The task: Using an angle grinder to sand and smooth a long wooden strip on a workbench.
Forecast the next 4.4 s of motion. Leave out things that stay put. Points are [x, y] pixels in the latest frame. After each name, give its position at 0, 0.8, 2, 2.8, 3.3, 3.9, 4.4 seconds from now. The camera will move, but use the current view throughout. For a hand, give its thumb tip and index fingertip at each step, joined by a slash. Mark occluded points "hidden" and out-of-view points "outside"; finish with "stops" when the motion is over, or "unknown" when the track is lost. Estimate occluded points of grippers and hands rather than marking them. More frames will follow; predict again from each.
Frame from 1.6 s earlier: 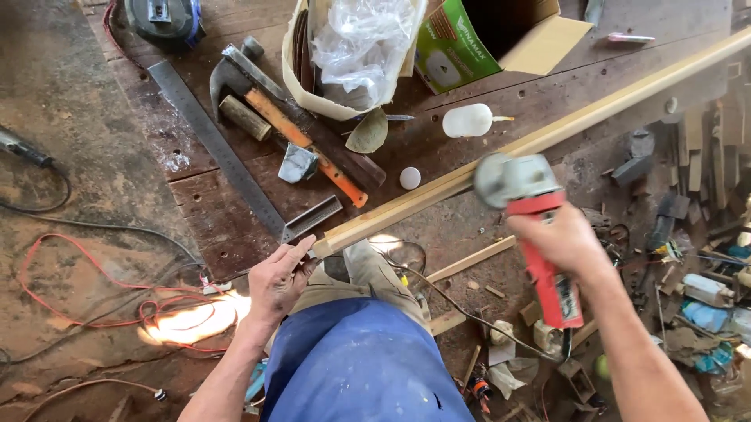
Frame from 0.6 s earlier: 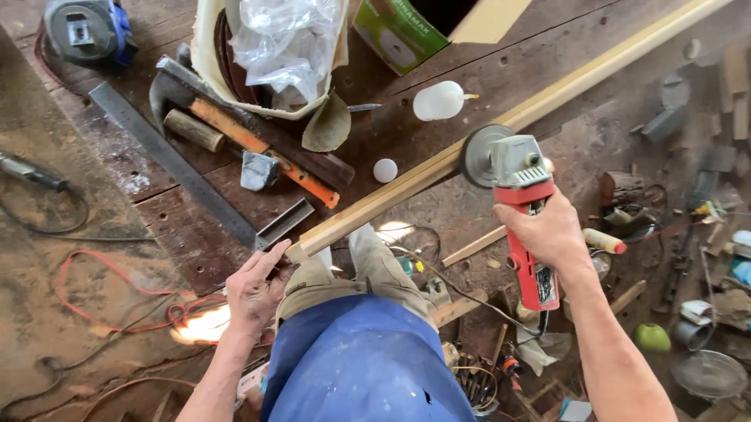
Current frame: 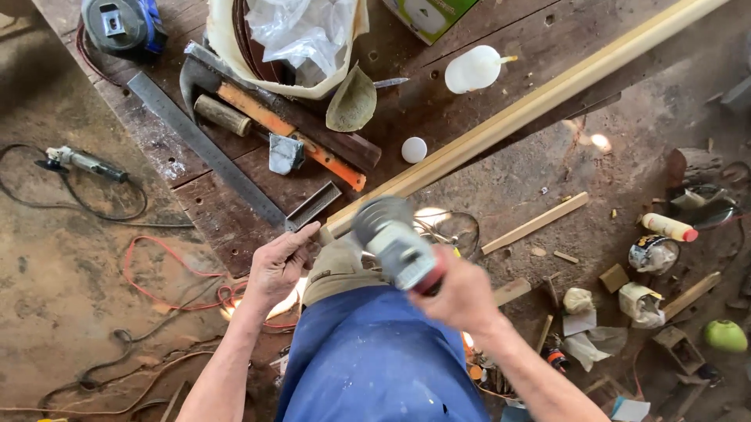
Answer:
red angle grinder: [408, 258] [399, 257] [428, 230] [496, 197] [392, 253] [548, 176] [384, 242]
long wooden strip: [534, 105] [533, 111] [543, 99] [554, 93] [569, 87] [585, 72] [572, 70]
left hand: [307, 245]/[317, 230] [317, 249]/[321, 229] [321, 245]/[314, 223] [321, 243]/[313, 221] [326, 245]/[320, 223] stops
right hand: [402, 299]/[423, 251] [389, 298]/[416, 261] [422, 265]/[444, 229] [473, 228]/[508, 212] [398, 289]/[418, 242] [507, 204]/[540, 189] [383, 287]/[415, 252]

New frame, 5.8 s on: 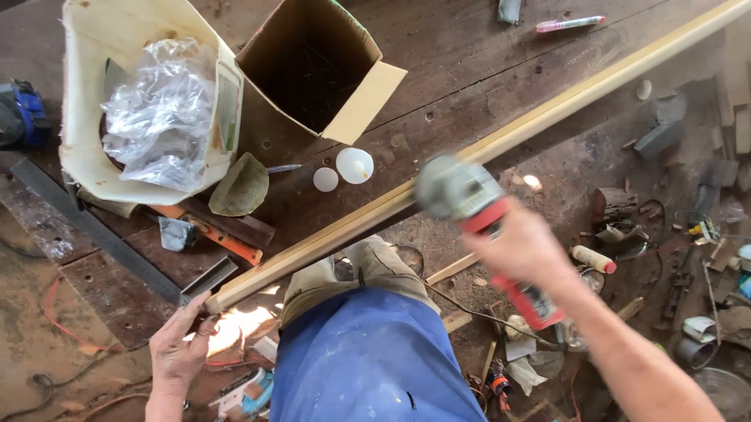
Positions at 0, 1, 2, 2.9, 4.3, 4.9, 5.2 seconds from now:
red angle grinder: [483, 220] [463, 245] [379, 272] [255, 333] [303, 307] [499, 250] [469, 272]
long wooden strip: [505, 138] [480, 153] [454, 165] [428, 189] [443, 177] [441, 171] [447, 181]
left hand: [209, 319]/[204, 294] [212, 315]/[204, 293] [206, 314]/[204, 292] [215, 313]/[206, 293] [210, 312]/[203, 292] [213, 318]/[193, 296] [291, 285]/[270, 260]
right hand: [465, 239]/[481, 219] [438, 263]/[454, 243] [372, 307]/[386, 285] [263, 375]/[291, 336] [310, 347]/[330, 321] [474, 262]/[492, 248] [445, 296]/[471, 271]

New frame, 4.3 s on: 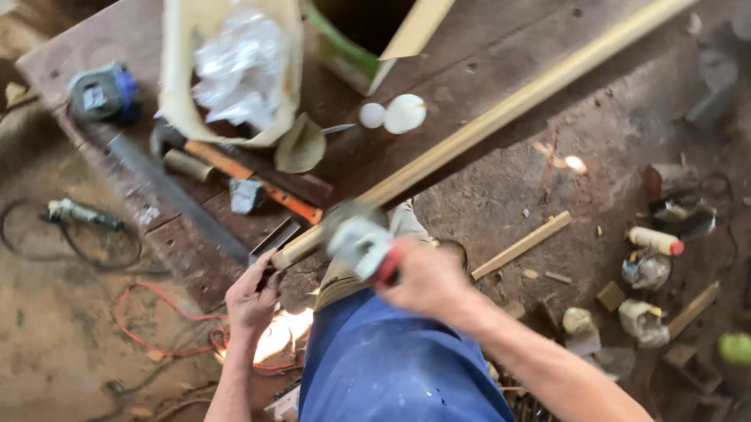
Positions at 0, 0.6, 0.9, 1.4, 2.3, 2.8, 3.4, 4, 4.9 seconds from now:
red angle grinder: [368, 251] [563, 172] [533, 201] [399, 251] [433, 211] [528, 151] [505, 160] [516, 159] [533, 167]
long wooden strip: [493, 120] [488, 119] [498, 117] [492, 118] [495, 120] [512, 109] [497, 113] [504, 114] [513, 110]
left hand: [278, 272]/[271, 252] [282, 275]/[264, 254] [355, 232]/[333, 209] [310, 264]/[286, 260] [311, 263]/[290, 256] [314, 262]/[289, 259] [310, 266]/[285, 260] [293, 267]/[290, 259] [284, 272]/[298, 250]
right hand: [379, 287]/[395, 266] [538, 186]/[554, 175] [512, 225]/[534, 203] [410, 281]/[422, 246] [437, 245]/[454, 216] [517, 177]/[532, 160] [498, 192]/[513, 168] [506, 186]/[521, 170] [518, 189]/[532, 178]

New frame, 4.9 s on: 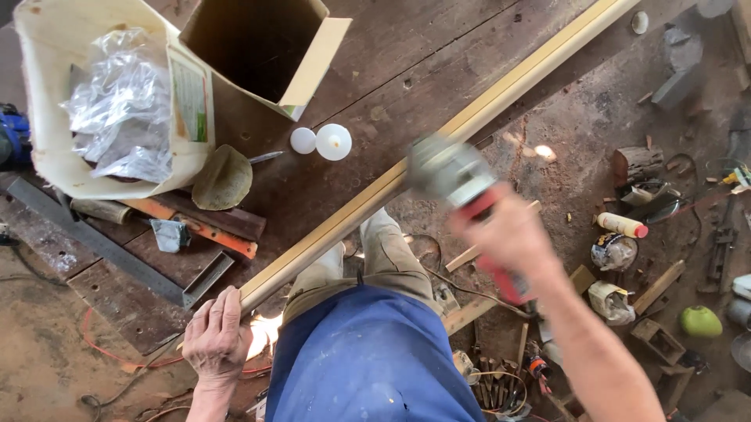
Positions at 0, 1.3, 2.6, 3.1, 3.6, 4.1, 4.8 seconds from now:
red angle grinder: [469, 199] [359, 253] [538, 137] [360, 244] [458, 193] [640, 73] [426, 206]
long wooden strip: [458, 129] [446, 140] [462, 141] [446, 152] [476, 129] [504, 117] [475, 126]
left hand: [221, 312]/[236, 288] [240, 300]/[236, 287] [257, 307]/[235, 285] [250, 302]/[233, 287] [256, 306]/[224, 282] [264, 302]/[231, 282] [286, 298]/[255, 280]
right hand: [453, 225]/[471, 209] [371, 288]/[385, 269] [516, 154]/[524, 151] [362, 282]/[385, 257] [444, 218]/[462, 194] [617, 89]/[619, 91] [421, 237]/[441, 217]

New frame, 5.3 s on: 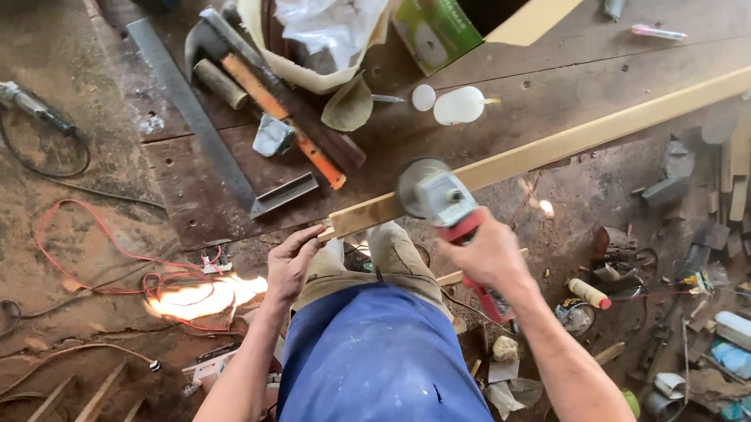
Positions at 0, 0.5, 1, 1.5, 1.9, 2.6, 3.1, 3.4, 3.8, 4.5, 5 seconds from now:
red angle grinder: [453, 218] [395, 235] [506, 208] [579, 185] [462, 214] [490, 209] [653, 154] outside outside [680, 139] [553, 189]
long wooden strip: [534, 155] [543, 154] [563, 146] [586, 139] [555, 152] [577, 145] [607, 130] [589, 137] [598, 139] [592, 135] [543, 153]
left hand: [318, 239]/[319, 224] [321, 238]/[322, 225] [327, 245]/[320, 230] [324, 241]/[323, 234] [323, 240]/[321, 233] [339, 246]/[320, 234] [450, 201]/[426, 169] [426, 198]/[407, 173] [434, 203]/[409, 175] [450, 200]/[418, 171] [389, 218]/[376, 199]
right hand: [424, 250]/[460, 236] [374, 270]/[416, 250] [473, 236]/[497, 229] [544, 205]/[557, 197] [431, 244]/[466, 233] [475, 236]/[490, 228] [640, 170]/[649, 166] [742, 135]/[746, 141] outside [666, 160]/[673, 149] [558, 222]/[569, 204]

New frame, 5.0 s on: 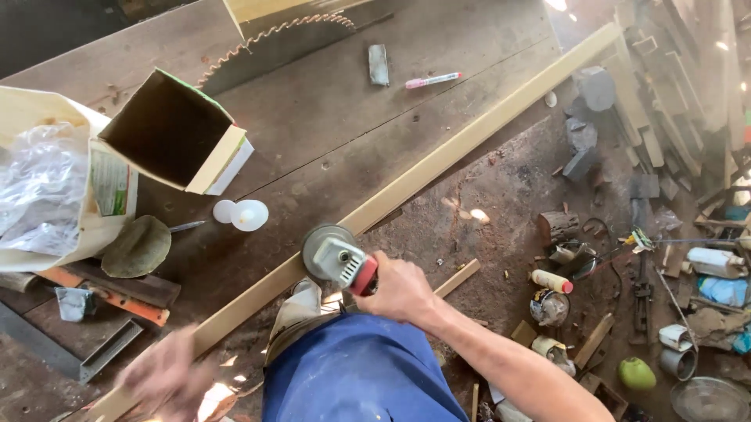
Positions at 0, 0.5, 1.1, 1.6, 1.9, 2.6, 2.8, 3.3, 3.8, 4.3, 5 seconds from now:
red angle grinder: [350, 267] [447, 190] [555, 98] [597, 67] [543, 88] [391, 207] [444, 168] [586, 85] [446, 172] [439, 229] [388, 204]
long wooden strip: [364, 218] [341, 222] [400, 177] [396, 190] [403, 181] [365, 203] [351, 226] [364, 229] [347, 231] [350, 222] [344, 211]
left hand: [214, 343]/[196, 329] [242, 333]/[210, 307] [326, 248]/[300, 228] [312, 266]/[288, 244] [317, 253]/[294, 235] [297, 282]/[278, 256] [262, 313]/[245, 286] [253, 324]/[235, 299] [268, 299]/[245, 282] [278, 291]/[273, 276] [289, 292]/[271, 259]
right hand: [359, 299]/[373, 274] [437, 210]/[447, 197] [540, 111]/[544, 116] [579, 75]/[586, 80] [534, 105]/[538, 104] [404, 237]/[415, 218] [443, 192]/[451, 182] [566, 97]/[572, 103] [446, 197]/[461, 185] [435, 264]/[450, 252] [405, 235]/[412, 221]

